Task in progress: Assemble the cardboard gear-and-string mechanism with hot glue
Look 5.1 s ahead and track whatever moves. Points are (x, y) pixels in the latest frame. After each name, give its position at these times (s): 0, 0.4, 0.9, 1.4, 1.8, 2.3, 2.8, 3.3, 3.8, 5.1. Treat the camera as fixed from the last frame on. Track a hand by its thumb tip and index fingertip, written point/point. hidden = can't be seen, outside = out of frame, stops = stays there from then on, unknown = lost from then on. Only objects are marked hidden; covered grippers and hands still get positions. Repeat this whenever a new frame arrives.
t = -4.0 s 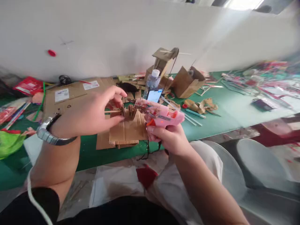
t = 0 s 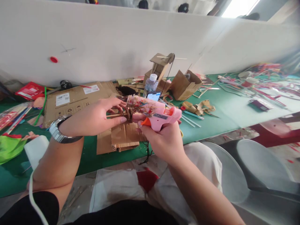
pink hot glue gun: (156, 112) (156, 112) (157, 112) (157, 112) (151, 106) (147, 106) (165, 99) (185, 93) (184, 99) hidden
left hand: (126, 117)/(128, 109) (128, 117)/(128, 108) (125, 119)/(129, 108) (125, 118)/(129, 109) (127, 119)/(130, 110) (124, 121)/(129, 113) (131, 123)/(125, 114) (132, 123)/(125, 114) (128, 120)/(124, 109) (126, 116)/(123, 111)
right hand: (138, 123)/(134, 113) (140, 123)/(135, 111) (138, 126)/(134, 119) (139, 124)/(137, 119) (133, 120)/(134, 119) (130, 122)/(131, 118) (142, 108)/(142, 104) (163, 107)/(170, 110) (174, 124)/(175, 109) unknown

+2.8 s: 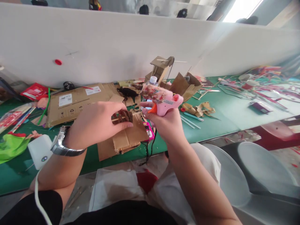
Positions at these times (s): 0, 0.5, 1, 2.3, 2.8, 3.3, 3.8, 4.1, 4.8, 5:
pink hot glue gun: (163, 100) (182, 95) (182, 100) hidden (190, 119) (185, 117) stops
cardboard tower model with pulley wheel and axle: (127, 133) (128, 132) (128, 131) (128, 131) (127, 131) (124, 130) (125, 130) (125, 130) (121, 129) (118, 131)
left hand: (131, 123)/(126, 114) (132, 123)/(125, 114) (128, 120)/(125, 110) (126, 116)/(124, 112) (127, 117)/(124, 113) (129, 119)/(126, 110) (124, 116)/(124, 112) (124, 119)/(124, 108) (111, 108)/(121, 104) (113, 114)/(124, 110)
right hand: (142, 109)/(142, 105) (162, 108)/(169, 110) (172, 124)/(173, 110) unknown

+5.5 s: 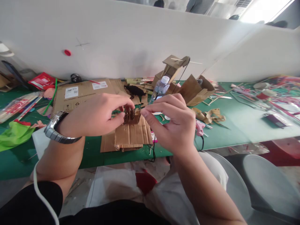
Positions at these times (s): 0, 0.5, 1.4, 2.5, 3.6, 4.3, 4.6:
left hand: (123, 113)/(134, 110) (127, 114)/(137, 111) (125, 115)/(129, 108) (127, 115)/(130, 112) (127, 115)/(130, 112) (125, 115)/(128, 111) (125, 113)/(127, 112)
right hand: (144, 108)/(142, 114) (169, 97)/(165, 107) (139, 116)/(135, 113) (140, 116)/(136, 115) (139, 115)/(135, 116) (138, 114)/(135, 115) (140, 115)/(136, 112)

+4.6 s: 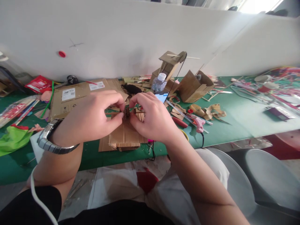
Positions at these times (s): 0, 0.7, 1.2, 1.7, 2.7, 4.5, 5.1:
cardboard tower model with pulley wheel and axle: (125, 131) (126, 131) (127, 137) (127, 137) (115, 126) (113, 214) (113, 214)
black string: hidden hidden hidden hidden (214, 131) (173, 140) (141, 206)
left hand: (120, 113)/(122, 112) (128, 119)/(128, 106) (140, 122)/(137, 115) (116, 194)/(119, 194) (107, 141)/(103, 133) (112, 194)/(107, 209) (140, 208)/(139, 217)
right hand: (135, 115)/(132, 112) (139, 111)/(134, 108) (188, 99)/(186, 99) (152, 141)/(166, 149) (261, 90)/(217, 113) (247, 77)/(242, 90) outside

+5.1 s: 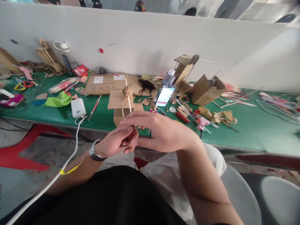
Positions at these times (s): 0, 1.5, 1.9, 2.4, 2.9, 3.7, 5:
cardboard tower model with pulley wheel and axle: (124, 106) (124, 106) (124, 106) (124, 106) (124, 107) (123, 111) (130, 115)
black string: (135, 127) (135, 132) (128, 129) (132, 121) (140, 114) (132, 109) (138, 111)
left hand: (134, 127)/(132, 141) (127, 131)/(123, 146) (125, 127)/(137, 137) (113, 120)/(125, 126) (110, 96)/(115, 98) (136, 120)/(130, 110) (140, 122)/(137, 122)
right hand: (132, 141)/(122, 132) (141, 131)/(141, 133) (128, 131)/(122, 131) (132, 119)/(127, 123) (147, 101)/(143, 104) (135, 104)/(133, 109) (145, 110)/(141, 115)

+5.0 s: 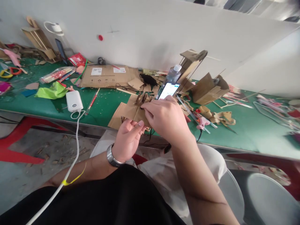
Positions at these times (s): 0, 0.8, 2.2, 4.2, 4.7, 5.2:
black string: (142, 108) (141, 107) (142, 108) (151, 105) stops
right hand: (150, 108)/(145, 113) (150, 109)/(145, 113) (151, 110)/(147, 114) (149, 118)/(143, 113) stops

